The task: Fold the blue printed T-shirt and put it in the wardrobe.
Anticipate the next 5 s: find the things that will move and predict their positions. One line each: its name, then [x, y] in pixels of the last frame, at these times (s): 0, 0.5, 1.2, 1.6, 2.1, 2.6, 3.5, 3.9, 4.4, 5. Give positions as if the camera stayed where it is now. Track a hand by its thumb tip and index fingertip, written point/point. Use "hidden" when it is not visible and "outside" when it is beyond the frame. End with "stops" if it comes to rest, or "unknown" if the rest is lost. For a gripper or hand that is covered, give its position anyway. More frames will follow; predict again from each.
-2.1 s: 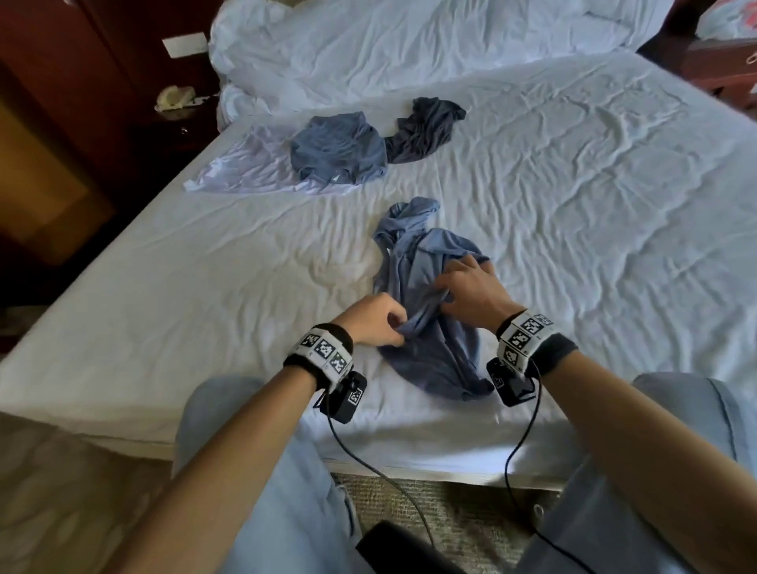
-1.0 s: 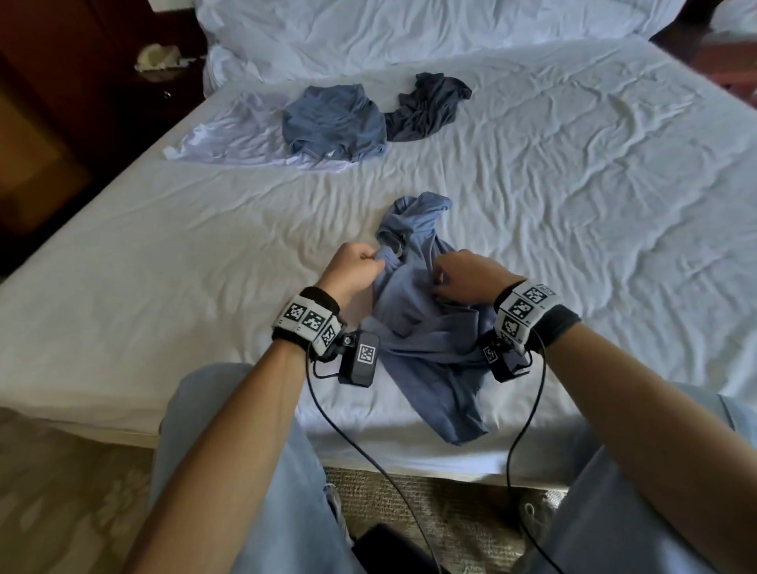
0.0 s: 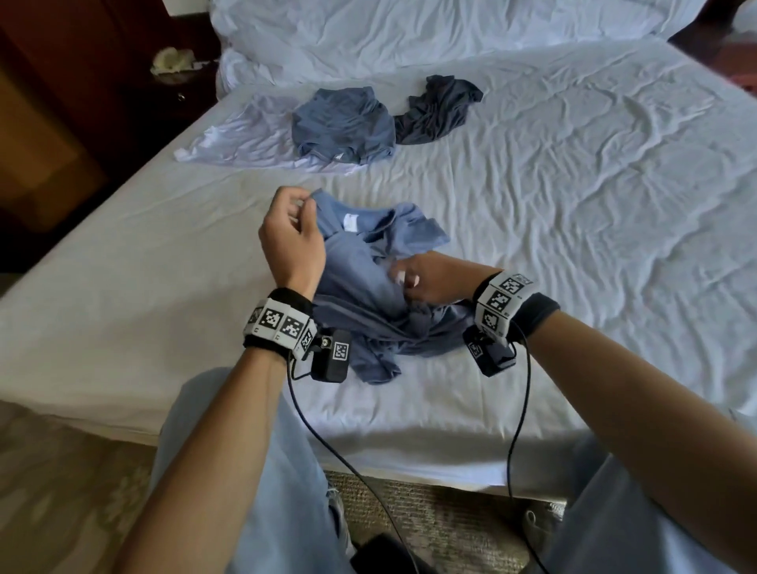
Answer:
blue printed T-shirt: [376, 290] [381, 310] [382, 305] [396, 163] outside hidden [460, 324] [455, 345] [468, 357] [484, 355]
left hand: [305, 203]/[310, 203] [334, 212]/[339, 212] [328, 202]/[330, 205] [290, 17]/[297, 20] unknown
right hand: [406, 295]/[397, 291] [422, 252]/[408, 243] [447, 200]/[432, 203] [582, 10]/[572, 13] unknown

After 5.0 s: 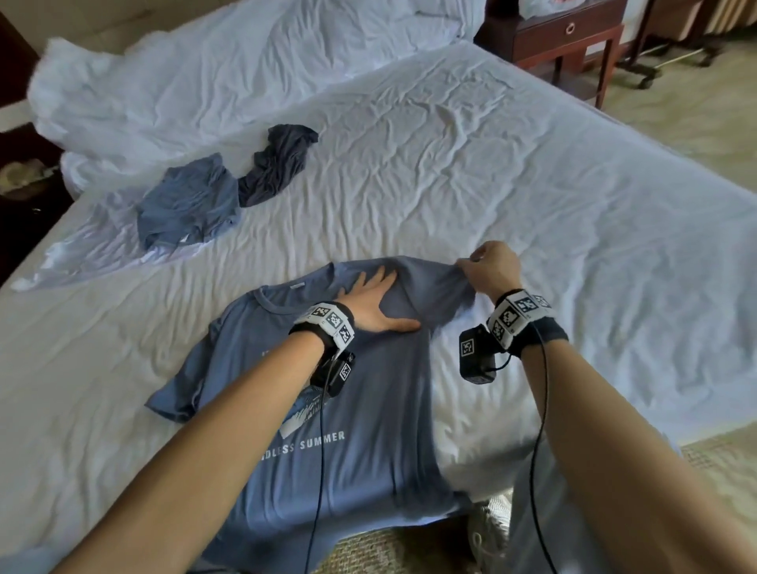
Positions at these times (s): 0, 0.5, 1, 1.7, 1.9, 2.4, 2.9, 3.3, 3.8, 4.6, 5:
blue printed T-shirt: [337, 405] [331, 410] [314, 407] [320, 415] [316, 416] [299, 426] [313, 412] [315, 411] [316, 410] [332, 404] [326, 406]
left hand: [419, 327]/[393, 269] [426, 339]/[395, 269] [311, 351]/[291, 295] [156, 375]/[156, 369] [127, 380]/[115, 376] [137, 330]/[140, 344] [206, 417]/[170, 425] [199, 429]/[192, 412] [192, 420]/[179, 421] [198, 340]/[196, 348] [212, 338]/[199, 349]
right hand: [458, 264]/[472, 265] [402, 288]/[417, 281] [356, 298]/[378, 314] [216, 385]/[207, 345] [234, 385]/[214, 359] [203, 342]/[212, 344] [239, 355]/[240, 343] [250, 336]/[241, 328] [258, 352]/[255, 348] [294, 309]/[289, 300] [388, 284]/[402, 280]

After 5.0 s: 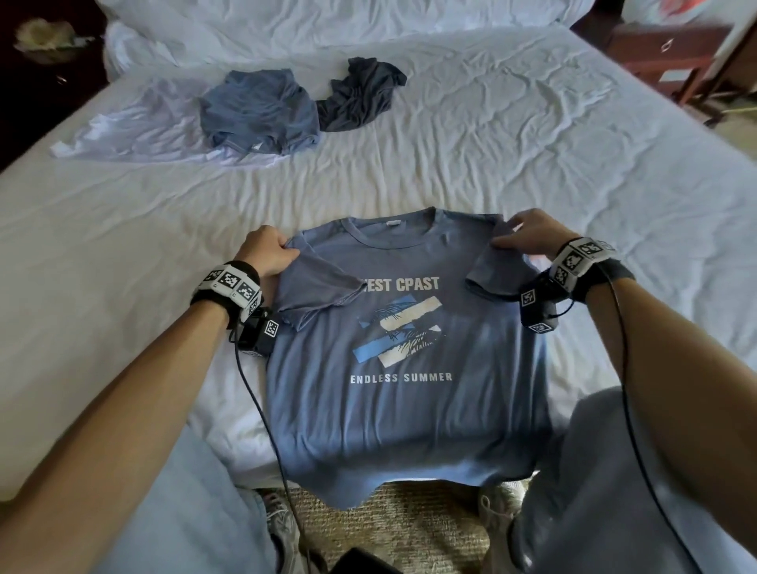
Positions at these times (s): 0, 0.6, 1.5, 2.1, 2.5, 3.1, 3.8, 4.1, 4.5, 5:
blue printed T-shirt: [402, 349] [398, 339] [409, 353] [413, 350] [400, 345] [406, 357] [412, 368] [410, 376] [410, 371] [409, 356]
left hand: [296, 252]/[283, 260] [284, 234]/[273, 240] [530, 297]/[508, 252] [495, 314]/[481, 277] [348, 323]/[341, 305] [301, 349]/[306, 346] [250, 382]/[262, 387] [279, 512]/[273, 502] [281, 490]/[281, 484] [283, 520]/[283, 500]
right hand: [494, 242]/[507, 242] [492, 220]/[502, 224] [541, 227]/[552, 239] [508, 264]/[518, 264] [470, 275]/[478, 244] [519, 326]/[519, 337] [543, 374]/[564, 390] [554, 476]/[542, 444] [570, 489]/[549, 447] [536, 525]/[537, 502]

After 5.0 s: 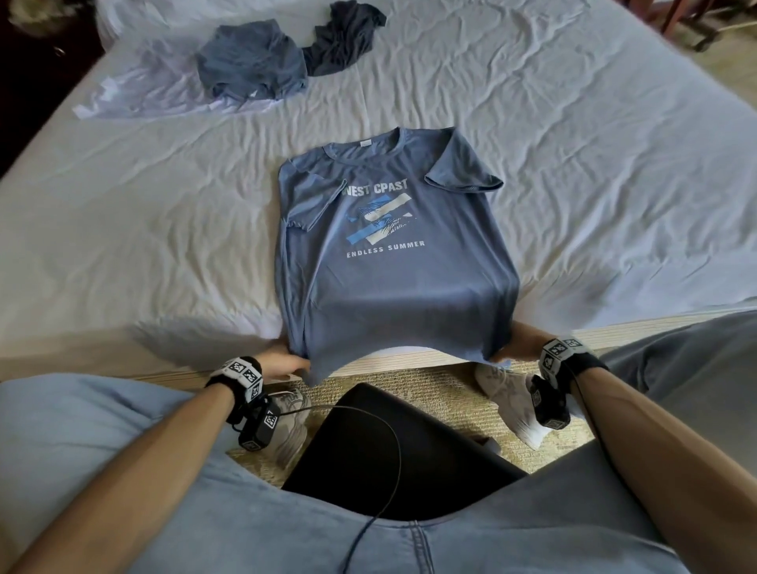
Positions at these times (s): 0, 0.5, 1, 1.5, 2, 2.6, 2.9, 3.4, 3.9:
blue printed T-shirt: [393, 251] [392, 251] [388, 233] [385, 223] [389, 217] [385, 190] stops
left hand: [304, 373]/[304, 363] [316, 346]/[312, 346] [280, 253]/[294, 240] [323, 246]/[319, 227] [279, 186]/[273, 187] [252, 139]/[253, 140] [267, 151]/[275, 149] [276, 148]/[285, 149] [287, 143]/[272, 128]
right hand: [494, 366]/[498, 354] [484, 344]/[490, 346] [460, 200]/[471, 230] [464, 171]/[462, 192] [479, 174]/[481, 176] [500, 113]/[499, 116] [481, 114]/[477, 111] [466, 111]/[463, 108] [442, 113]/[453, 108]

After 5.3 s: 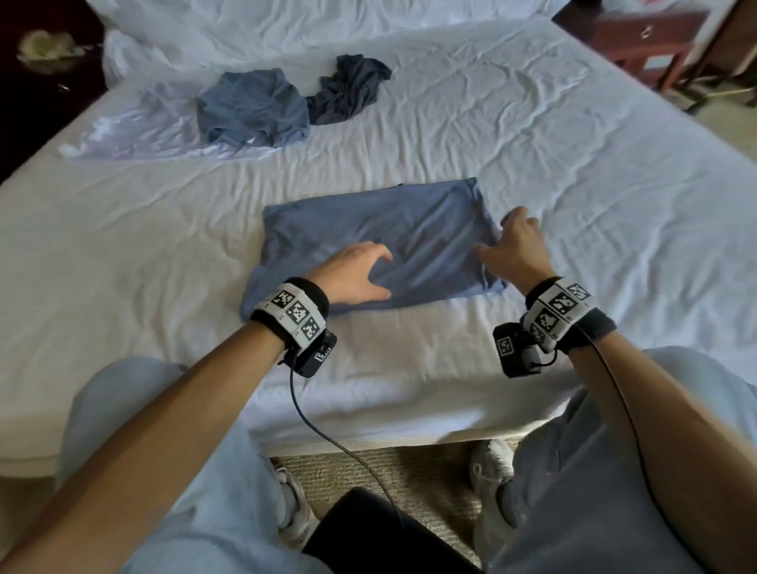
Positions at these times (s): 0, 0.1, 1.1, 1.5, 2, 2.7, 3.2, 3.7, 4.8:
blue printed T-shirt: [376, 243] [375, 244] [382, 248] [380, 247] [382, 247] [379, 249] [379, 251] [389, 241] [315, 262]
left hand: [390, 296]/[389, 261] [412, 308]/[412, 270] [421, 314]/[423, 279] [421, 314]/[423, 279] [420, 315]/[423, 280] [490, 303]/[498, 281] [504, 290]/[494, 268] [490, 246]/[487, 254] [264, 313]/[265, 324]
right hand: [477, 249]/[507, 231] [487, 262]/[512, 259] [493, 247]/[500, 239] [496, 240]/[495, 241] [510, 262]/[512, 247] [479, 226]/[475, 221] [464, 201]/[468, 189] [472, 184]/[465, 181] [285, 193]/[290, 187]

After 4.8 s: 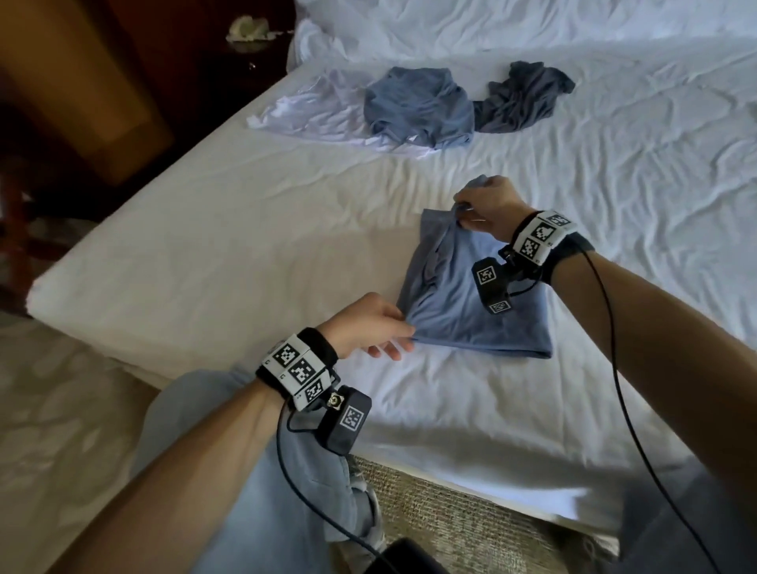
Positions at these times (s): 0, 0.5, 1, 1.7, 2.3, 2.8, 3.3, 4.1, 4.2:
left hand: [411, 324]/[407, 336] [420, 281]/[402, 280] [429, 262]/[425, 271] [442, 256]/[443, 260] [431, 274]/[454, 249] [422, 280]/[425, 271] [430, 288]/[427, 278] [433, 253]/[439, 266] [437, 245]/[440, 266]
right hand: [455, 202]/[463, 197] [427, 219]/[441, 204] [489, 300]/[495, 270] [489, 294]/[488, 286] [467, 244]/[469, 266] [441, 251]/[455, 258] [441, 244]/[455, 249] [438, 239]/[448, 243] [442, 237]/[442, 244]

